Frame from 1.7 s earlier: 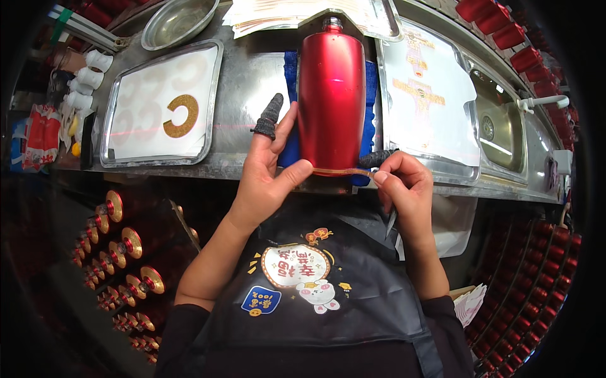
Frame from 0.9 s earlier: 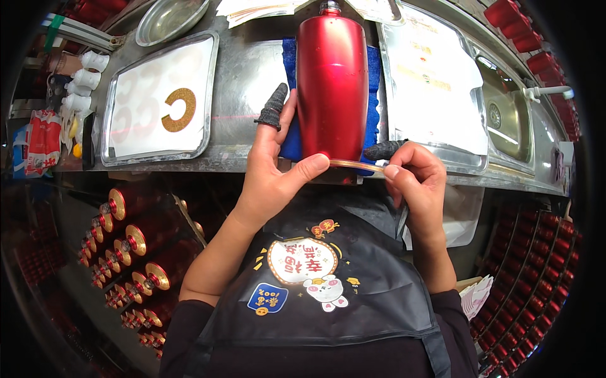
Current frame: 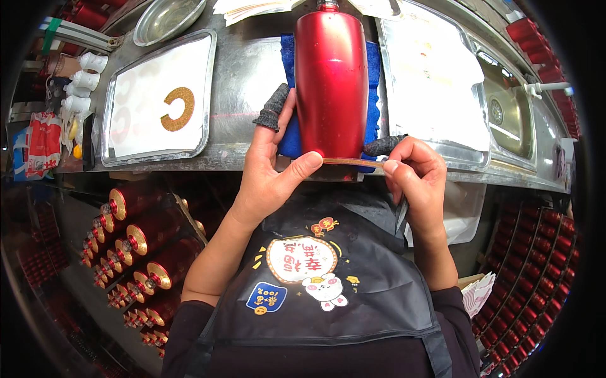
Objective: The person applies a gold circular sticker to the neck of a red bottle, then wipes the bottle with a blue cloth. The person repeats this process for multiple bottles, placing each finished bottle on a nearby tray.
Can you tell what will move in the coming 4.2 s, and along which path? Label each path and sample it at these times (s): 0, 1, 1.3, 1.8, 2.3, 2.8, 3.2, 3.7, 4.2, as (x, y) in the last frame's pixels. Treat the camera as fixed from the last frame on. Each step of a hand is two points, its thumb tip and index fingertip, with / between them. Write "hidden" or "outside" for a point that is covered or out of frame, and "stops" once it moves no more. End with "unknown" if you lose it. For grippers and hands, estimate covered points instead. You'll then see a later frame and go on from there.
red bottle: (331, 83) (328, 83) (327, 83) (319, 80) (317, 77) (318, 82) stops
thin gold decal strip: (348, 162) (348, 160) (348, 160) (338, 154) (330, 151) (333, 160) (325, 156) (327, 159) (337, 156)
dark blue squeegee card: (401, 214) (398, 211) (396, 209) (385, 202) (378, 196) (393, 218) (384, 204) (394, 218) (392, 209)
left hand: (321, 157)/(286, 91) (316, 153)/(282, 105) (324, 190)/(314, 160) (309, 181)/(300, 162) (325, 162)/(346, 138) (304, 185)/(294, 152) (319, 172)/(333, 156) (307, 180)/(288, 143) (307, 176)/(312, 150)
right hand: (387, 163)/(392, 171) (383, 160)/(388, 168) (379, 160)/(386, 169) (371, 151)/(376, 159) (356, 151)/(362, 154) (368, 165)/(375, 169) (364, 156)/(369, 158) (365, 170)/(371, 171) (373, 159)/(376, 163)

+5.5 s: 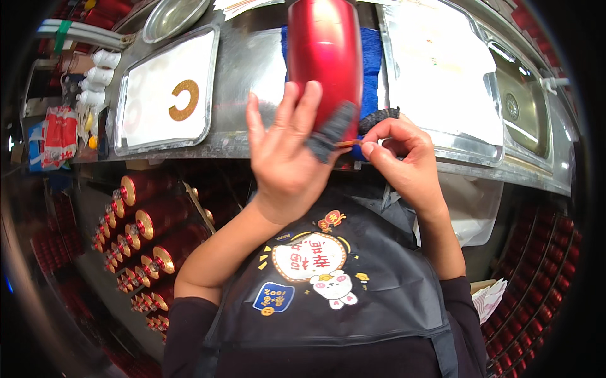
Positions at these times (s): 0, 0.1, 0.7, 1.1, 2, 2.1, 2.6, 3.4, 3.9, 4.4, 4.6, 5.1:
thin gold decal strip: (345, 144) (332, 145) (337, 143) (327, 143) (353, 142) (328, 144) (329, 148) (321, 147) (321, 149) (336, 146) (319, 148) (326, 149)
dark blue squeegee card: (388, 197) (385, 199) (392, 198) (384, 198) (388, 194) (384, 198) (383, 202) (356, 208) hidden hidden hidden hidden
left hand: (333, 146)/(339, 115) (329, 146)/(314, 100) (315, 164)/(316, 145) (324, 146)/(306, 97) (334, 146)/(335, 122) (334, 147)/(320, 100) (308, 167)/(300, 140) (310, 153)/(280, 91) (307, 145)/(288, 99) (305, 143)/(291, 102) (301, 140)/(289, 100) (314, 142)/(299, 106)
right hand: (362, 147)/(368, 148) (363, 148)/(368, 150) (372, 147)/(376, 149) (361, 149)/(367, 150) (363, 146)/(368, 149) (360, 145)/(366, 148) (360, 149)/(366, 152) (347, 151)/(360, 134) (335, 148)/(358, 125) (324, 149)/(357, 123) (330, 149)/(357, 124) (336, 148)/(357, 127)

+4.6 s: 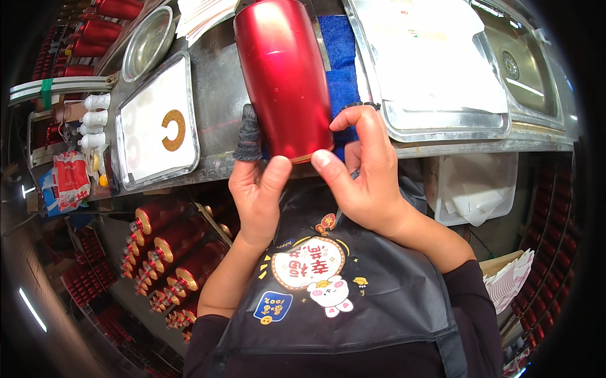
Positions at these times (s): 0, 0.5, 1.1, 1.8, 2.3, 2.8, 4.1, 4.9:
thin gold decal strip: (301, 159) (309, 157) (312, 157) (318, 154) (309, 150) (291, 152) (288, 151) (313, 160)
dark blue squeegee card: hidden hidden hidden hidden (343, 206) (340, 205) hidden (446, 153)
left hand: (280, 155)/(263, 115) (294, 154)/(273, 119) (295, 153)/(271, 117) (303, 186)/(280, 152) (307, 184)/(291, 155) (307, 181)/(298, 167) (283, 142)/(258, 103) (312, 152)/(309, 106)
right hand: (313, 156)/(337, 125) (320, 154)/(338, 127) (319, 154)/(338, 127) (302, 158)/(339, 123) (329, 137)/(345, 116) (322, 143)/(339, 119) (333, 188)/(334, 162) (437, 100)/(438, 87)

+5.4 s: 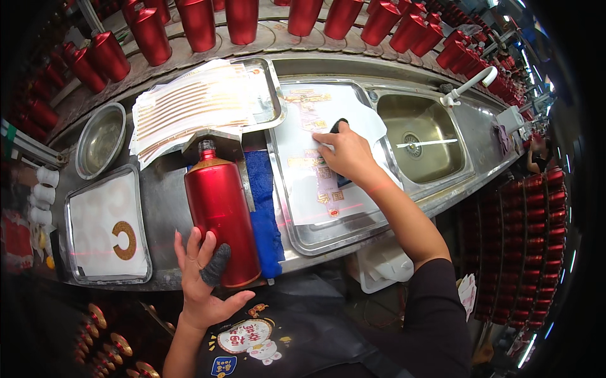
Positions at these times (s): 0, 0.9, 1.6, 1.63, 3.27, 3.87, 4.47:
clear label decal with gold lettering: (309, 112) (366, 122) (230, 233) (226, 229) (221, 226) stops
dark blue squeegee card: (342, 180) (379, 150) (304, 231) (298, 226) hidden hidden hidden
left hand: (253, 292)/(228, 247) (258, 280)/(216, 229) (193, 273)/(178, 203) (206, 267)/(183, 202) (232, 269)/(192, 210) (233, 271)/(200, 214) (225, 267)/(203, 218)
right hand: (325, 150)/(318, 138) (372, 108)/(376, 105) (221, 203)/(230, 193) (220, 198)/(228, 190) (245, 260)/(225, 204) (245, 259)/(228, 202) (248, 259)/(238, 202)

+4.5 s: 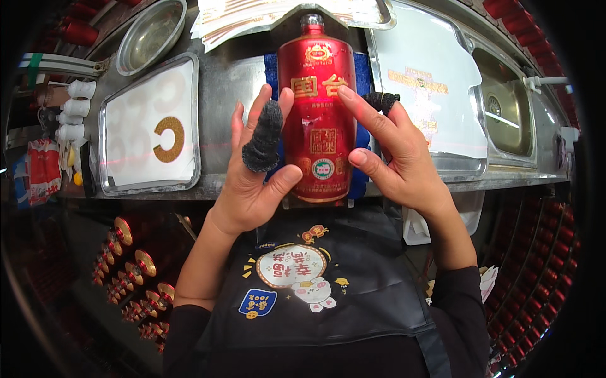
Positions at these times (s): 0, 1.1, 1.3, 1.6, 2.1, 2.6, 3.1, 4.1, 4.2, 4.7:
clear label decal with gold lettering: (321, 118) (321, 118) (320, 119) (320, 119) (321, 118) (325, 120) (323, 158) (317, 111) (317, 111) (310, 107)
dark blue squeegee card: hidden hidden hidden hidden hidden (367, 175) (358, 175) (340, 175) (340, 209) (365, 176)
left hand: (308, 175)/(296, 104) (314, 180)/(309, 109) (315, 177)/(312, 107) (317, 178)/(316, 107) (317, 178)/(308, 103) (320, 190)/(275, 96) (318, 191)/(274, 103) (303, 176)/(266, 103) (306, 175)/(267, 104) (307, 175)/(271, 100)
right hand: (341, 168)/(340, 95) (336, 177)/(339, 95) (335, 166)/(334, 90) (337, 165)/(333, 90) (341, 157)/(344, 85) (368, 179)/(377, 153) (313, 109)/(286, 77) (348, 206)/(343, 203) (345, 215)/(347, 210) (369, 158)/(372, 154)

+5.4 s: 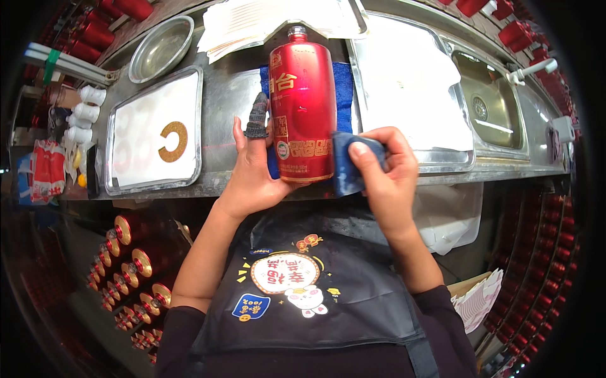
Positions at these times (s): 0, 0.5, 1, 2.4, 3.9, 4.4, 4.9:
red bottle: (302, 110) (303, 112) (306, 110) (303, 109) (294, 115) (324, 98) (251, 219)
thin gold decal strip: (307, 180) (308, 178) (319, 176) (306, 175) (303, 179) (332, 149) (328, 249)
clear label decal with gold lettering: (282, 108) (325, 104) (329, 103) (319, 103) (292, 108) (322, 95) (267, 229)
dark blue squeegee card: (354, 163) (356, 157) (367, 158) (323, 202) (379, 131) (391, 150) (297, 161)
left hand: (317, 181)/(291, 121) (324, 173)/(286, 111) (343, 198)/(319, 137) (319, 175)/(276, 112) (269, 78)/(263, 83) (323, 22)/(304, 31) (171, 213)/(172, 206)
right hand: (354, 145)/(358, 144) (346, 144)/(354, 139) (356, 148)/(367, 138) (328, 194)/(325, 182) (363, 130)/(369, 124) (365, 149)/(367, 108) (328, 207)/(273, 192)

